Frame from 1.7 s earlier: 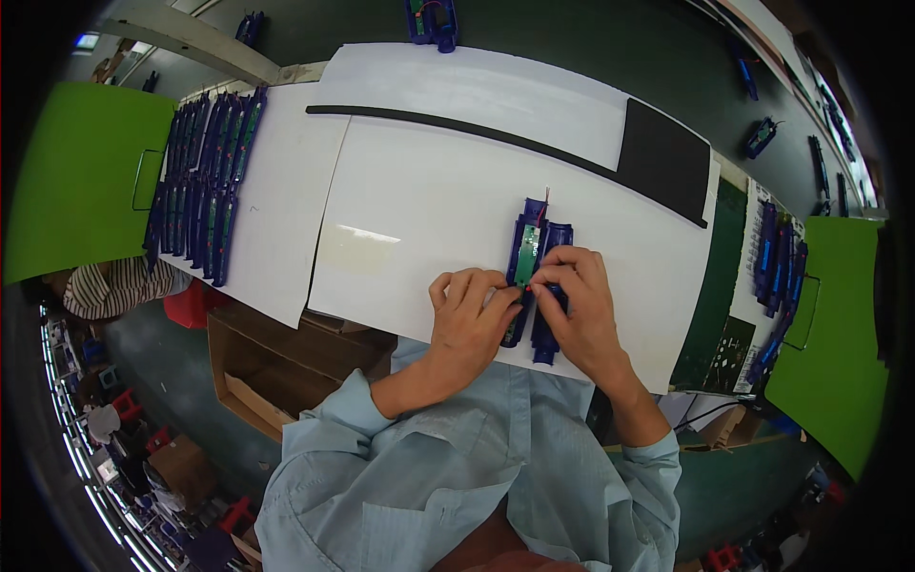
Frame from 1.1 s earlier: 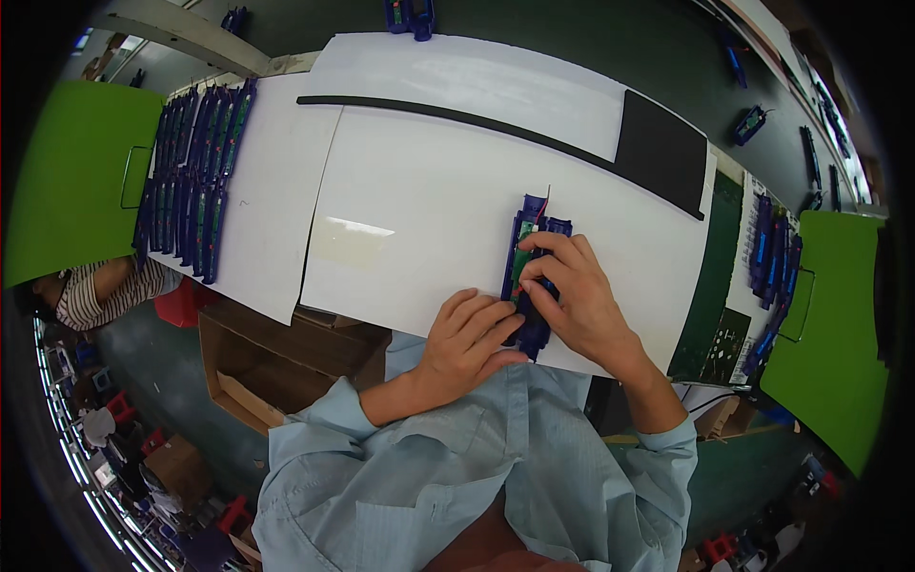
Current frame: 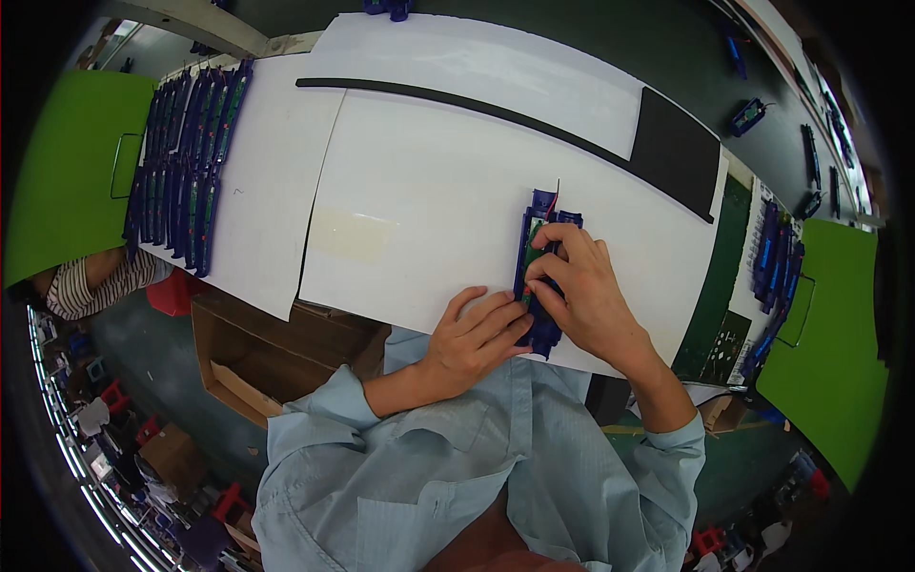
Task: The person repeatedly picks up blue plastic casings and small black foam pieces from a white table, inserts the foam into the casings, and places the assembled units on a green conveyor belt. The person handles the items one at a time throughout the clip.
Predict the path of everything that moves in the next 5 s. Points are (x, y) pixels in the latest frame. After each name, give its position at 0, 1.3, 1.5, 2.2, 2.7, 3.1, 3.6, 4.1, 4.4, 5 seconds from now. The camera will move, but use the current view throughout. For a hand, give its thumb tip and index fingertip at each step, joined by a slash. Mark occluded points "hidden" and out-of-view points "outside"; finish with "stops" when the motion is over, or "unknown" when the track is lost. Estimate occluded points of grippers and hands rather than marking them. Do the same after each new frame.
blue casing with green circuit board: (533, 262) outside stops
blue casing with battery: (555, 286) (665, 9) stops
blue casing with green circuit board: (746, 117) (746, 117) (746, 117) (707, 103) (503, 270) (504, 287) (504, 287) (504, 287) (506, 258) (508, 261)
blue casing with battery: (735, 51) (710, 18) (703, 24) (685, 280) (552, 281) (552, 281) (552, 281) (552, 281) (552, 264) (552, 262)
small black foam piece: hidden hidden hidden hidden hidden hidden (734, 165) (748, 188) (654, 306) (586, 309)
left hand: (521, 350)/(527, 321) (586, 160)/(608, 117) (584, 186)/(607, 158) (693, 162)/(704, 157) (539, 334)/(562, 316) (678, 228)/(706, 202) (664, 223)/(690, 204) (668, 221)/(693, 199) (561, 347)/(583, 329) (535, 353)/(562, 338)
right hand: (538, 288)/(540, 283) (678, 20)/(705, 14) (694, 34)/(710, 28) (675, 330)/(692, 309) (600, 320)/(601, 297) (732, 176)/(730, 161) (702, 157)/(713, 150) (719, 178)/(725, 174) (615, 278)/(615, 271) (556, 287)/(562, 278)

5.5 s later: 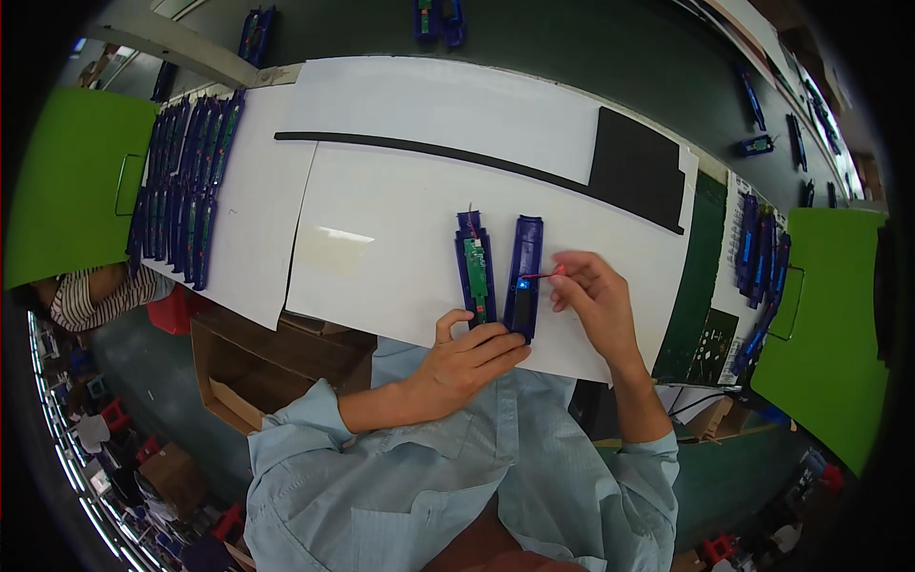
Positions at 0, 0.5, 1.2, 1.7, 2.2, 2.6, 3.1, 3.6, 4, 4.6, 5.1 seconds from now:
blue casing with green circuit board: (476, 272) (472, 284) (470, 283) (474, 283) (479, 277) (480, 278) (479, 279) (477, 249) (538, 20) (503, 19) (503, 19)
blue casing with battery: (525, 277) (512, 289) (514, 293) (504, 293) (507, 293) (504, 293) (503, 294) (514, 272) (558, 43) (529, 29) (529, 29)
blue casing with green circuit board: (755, 146) (755, 146) (755, 146) (755, 146) (755, 146) (755, 146) (755, 146) (755, 146) (755, 146) (679, 85) (501, 266)
blue casing with battery: (752, 99) (752, 99) (752, 99) (752, 99) (752, 99) (752, 99) (752, 99) (752, 99) (752, 99) (675, 47) (533, 276)
small black foam piece: (522, 303) (522, 303) (522, 303) hidden hidden hidden hidden (527, 279) hidden hidden hidden
left hand: (497, 363)/(524, 351) (500, 276)/(518, 265) (473, 323)/(471, 303) (482, 336)/(479, 315) (487, 363)/(497, 338) (489, 361)/(497, 339) (482, 360)/(494, 343) (475, 344)/(486, 331) (555, 71)/(567, 57) (666, 127)/(668, 119) (508, 359)/(511, 340)
right hand: (551, 280)/(553, 264) (518, 285)/(521, 278) (508, 299)/(509, 292) (494, 309)/(488, 296) (494, 304)/(492, 298) (494, 314)/(490, 306) (500, 303)/(491, 274) (517, 317)/(528, 239) (599, 56)/(609, 34) (696, 75)/(699, 71) (539, 338)/(564, 305)

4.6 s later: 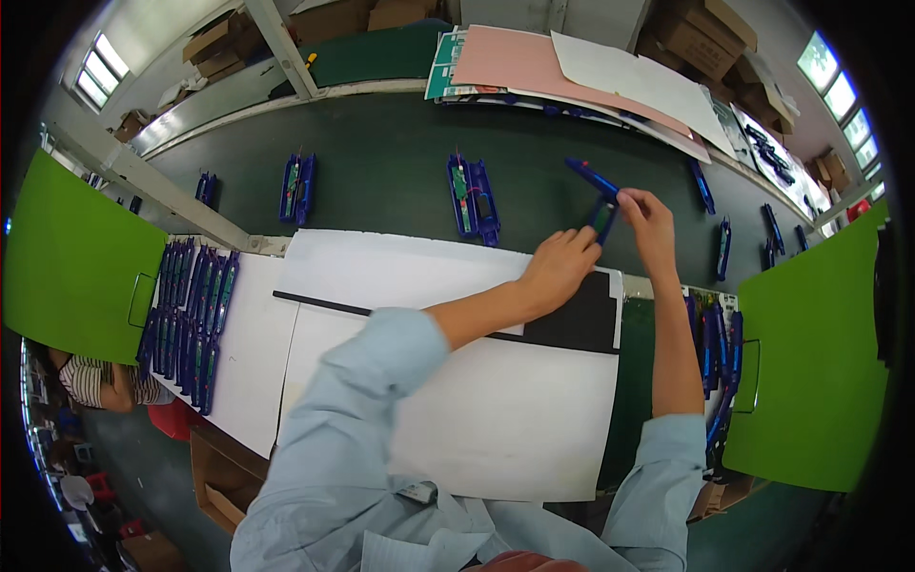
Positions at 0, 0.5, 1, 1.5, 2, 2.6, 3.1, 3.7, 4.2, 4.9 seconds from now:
blue casing with green circuit board: (599, 225) (445, 421) (438, 439) (438, 439) (446, 420) (451, 418) (449, 417) (436, 433) (436, 433) (439, 421)
blue casing with battery: (598, 180) (473, 426) (468, 436) (468, 436) (480, 421) (483, 421) (480, 422) (473, 436) (467, 441) (469, 445)
small black foam piece: hidden hidden (623, 322) (609, 345) (447, 463) (435, 463) (432, 471) stops
left hand: (589, 270)/(589, 263) (458, 490)/(457, 477) (582, 350)/(603, 329) (576, 344)/(596, 319) (459, 494)/(469, 479) (459, 488)/(473, 478) (459, 487)/(472, 477) (462, 419)/(467, 414) (459, 419)/(461, 413) (451, 440)/(447, 429)
right hand: (618, 204)/(622, 197) (484, 473)/(502, 446) (616, 308)/(623, 282) (629, 320)/(638, 305) (490, 438)/(495, 418) (489, 426)/(500, 405) (483, 406)/(485, 397) (475, 415)/(475, 400) (467, 422)/(473, 391) (465, 434)/(466, 428)

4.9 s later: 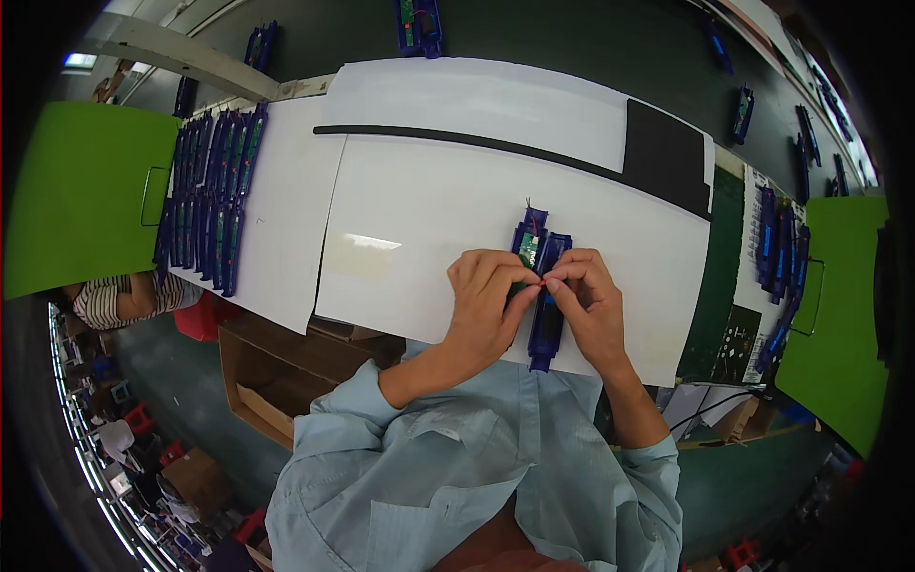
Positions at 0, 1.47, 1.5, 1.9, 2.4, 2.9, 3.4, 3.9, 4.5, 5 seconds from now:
blue casing with green circuit board: (523, 265) (521, 281) stops
left hand: (531, 292)/(530, 277) (509, 313)/(504, 299) (509, 313)/(505, 299) (512, 317)/(510, 302) (514, 315)/(511, 295) (528, 315)/(520, 305) (523, 324)/(512, 301) (526, 323)/(520, 309) (524, 366)/(529, 327) (523, 363)/(528, 325)
right hand: (549, 286)/(551, 278) (529, 294)/(533, 294) (528, 294)/(533, 294) (532, 296)/(536, 296) (534, 297)/(536, 295) (540, 310)/(537, 300) (541, 303)/(540, 295) (539, 295)/(539, 295) stops

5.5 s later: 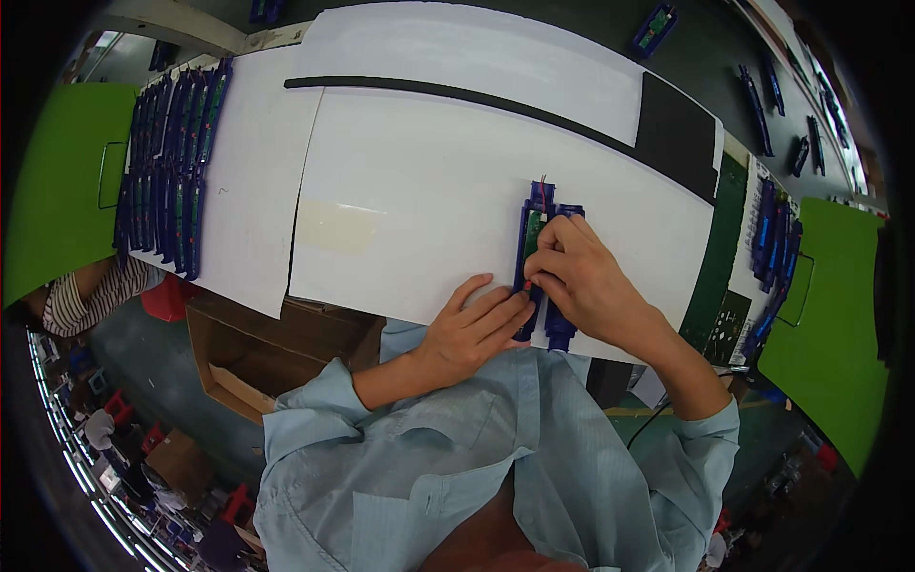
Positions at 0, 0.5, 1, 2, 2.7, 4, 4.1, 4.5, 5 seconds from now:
blue casing with green circuit board: (532, 259) (535, 260) (536, 263) outside stops
blue casing with battery: (565, 279) (570, 284) (587, 299) outside stops
blue casing with green circuit board: (653, 30) (653, 30) (653, 30) (613, 2) (646, 233) (582, 251) (556, 243) (542, 235) (543, 229)
blue casing with battery: hidden hidden hidden outside (568, 234) (556, 226) stops
small black foam piece: hidden hidden hidden hidden hidden (577, 260) (565, 259) (560, 258) (556, 257)
left hand: (519, 343)/(527, 304) (519, 344)/(527, 305) (514, 343)/(525, 307) (588, 43)/(601, 23) (537, 319)/(540, 290) (547, 305)/(565, 281) (529, 328)/(548, 304) (524, 322)/(548, 302) (518, 318)/(546, 302)
right hand: (541, 279)/(541, 279) (541, 291)/(533, 281) (550, 299)/(548, 259) outside (581, 285)/(594, 254) (586, 249)/(587, 239) (570, 247)/(569, 239) (561, 247)/(563, 237) (551, 249)/(556, 234)

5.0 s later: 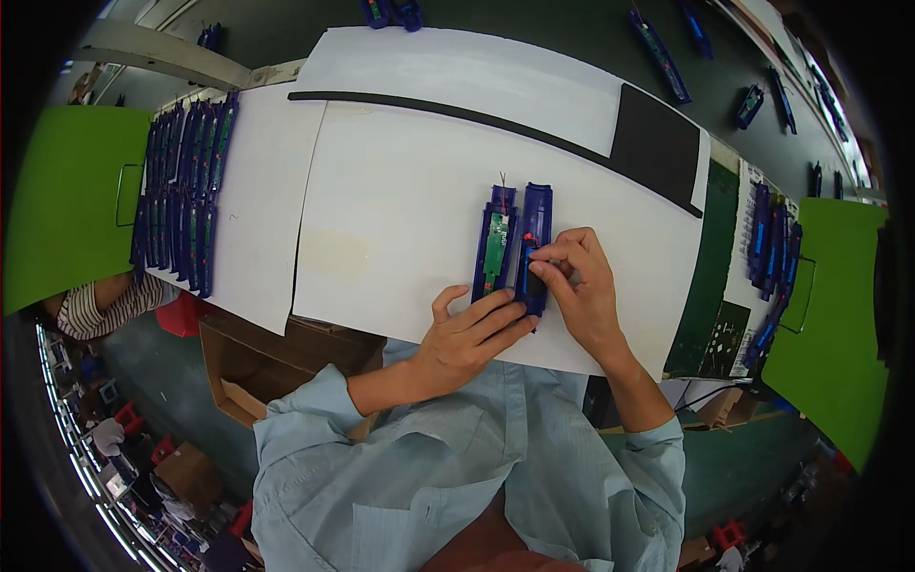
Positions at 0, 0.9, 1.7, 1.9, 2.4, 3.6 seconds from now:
blue casing with green circuit board: (496, 249) (494, 259) (484, 260) (483, 258) (482, 263) (489, 262)
blue casing with battery: (535, 250) (530, 264) (527, 274) (521, 280) (524, 280) (526, 286)
small black foam piece: (535, 276) (519, 302) (519, 302) (519, 302) (519, 302) hidden
left hand: (504, 336)/(530, 320) (495, 258)/(503, 249) (490, 287)/(491, 269) (498, 273)/(495, 261) (481, 299)/(477, 283) (504, 350)/(501, 318)
right hand: (533, 268)/(536, 254) (520, 262)/(522, 252) (518, 272)/(521, 265) (516, 275)/(518, 265) (517, 277)/(520, 269) (508, 278)/(513, 280)

